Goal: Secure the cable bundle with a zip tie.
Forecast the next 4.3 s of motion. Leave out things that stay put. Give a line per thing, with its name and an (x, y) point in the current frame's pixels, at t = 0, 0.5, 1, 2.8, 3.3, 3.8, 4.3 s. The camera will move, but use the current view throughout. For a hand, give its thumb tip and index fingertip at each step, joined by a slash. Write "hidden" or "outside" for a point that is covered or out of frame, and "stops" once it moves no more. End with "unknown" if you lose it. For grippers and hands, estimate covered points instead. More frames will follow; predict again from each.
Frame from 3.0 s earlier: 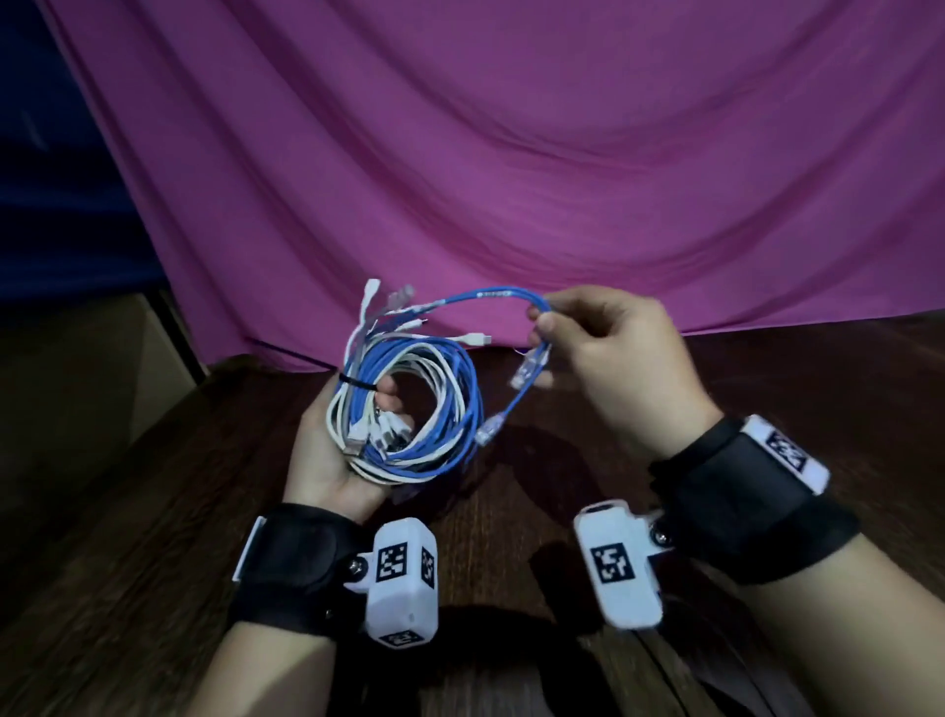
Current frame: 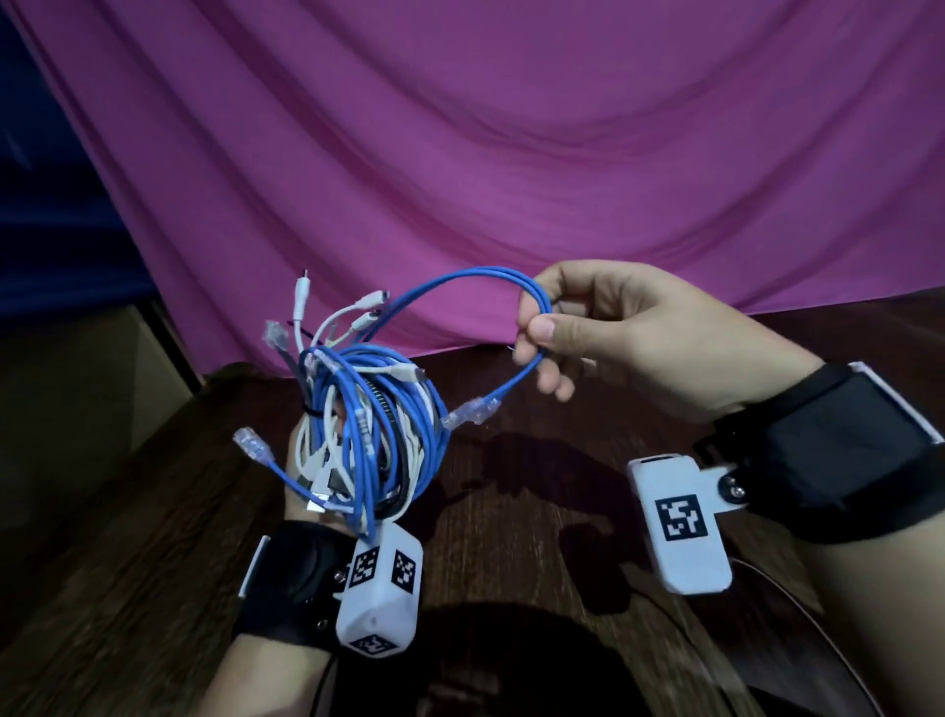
zip-tied bundle of blue and white cables: (369, 424) (358, 409) (386, 399) (413, 397) (416, 411) (447, 433) (467, 432)
right hand: (531, 327)/(525, 325) (519, 427)/(524, 433) (507, 343)/(500, 335) (480, 398)/(476, 418) (401, 425)/(450, 332) (468, 334)/(486, 280) (478, 353)/(481, 368)

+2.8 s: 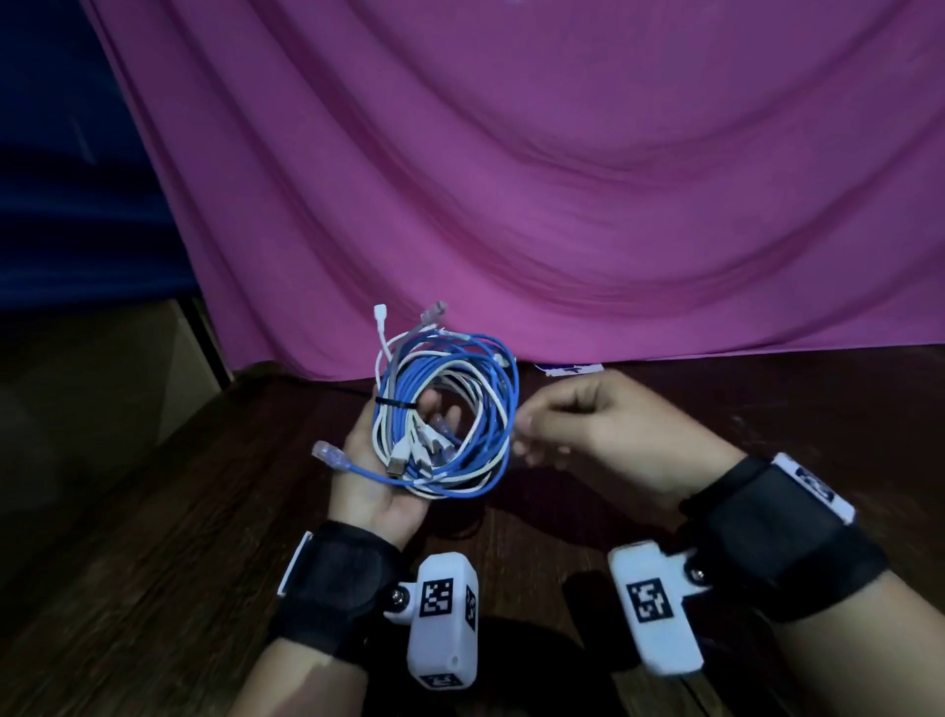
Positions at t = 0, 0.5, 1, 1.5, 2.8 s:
zip-tied bundle of blue and white cables: (444, 414) (446, 428) (476, 454) (499, 455) (569, 471)
left hand: (392, 391)/(423, 398) (400, 395)/(439, 388) (431, 378)/(453, 396) (512, 428)/(512, 424) (568, 487)/(583, 464)
right hand: (514, 421)/(509, 442) (435, 444)/(487, 350) (510, 356)/(530, 302) (517, 375)/(518, 391) (603, 590)/(577, 573)

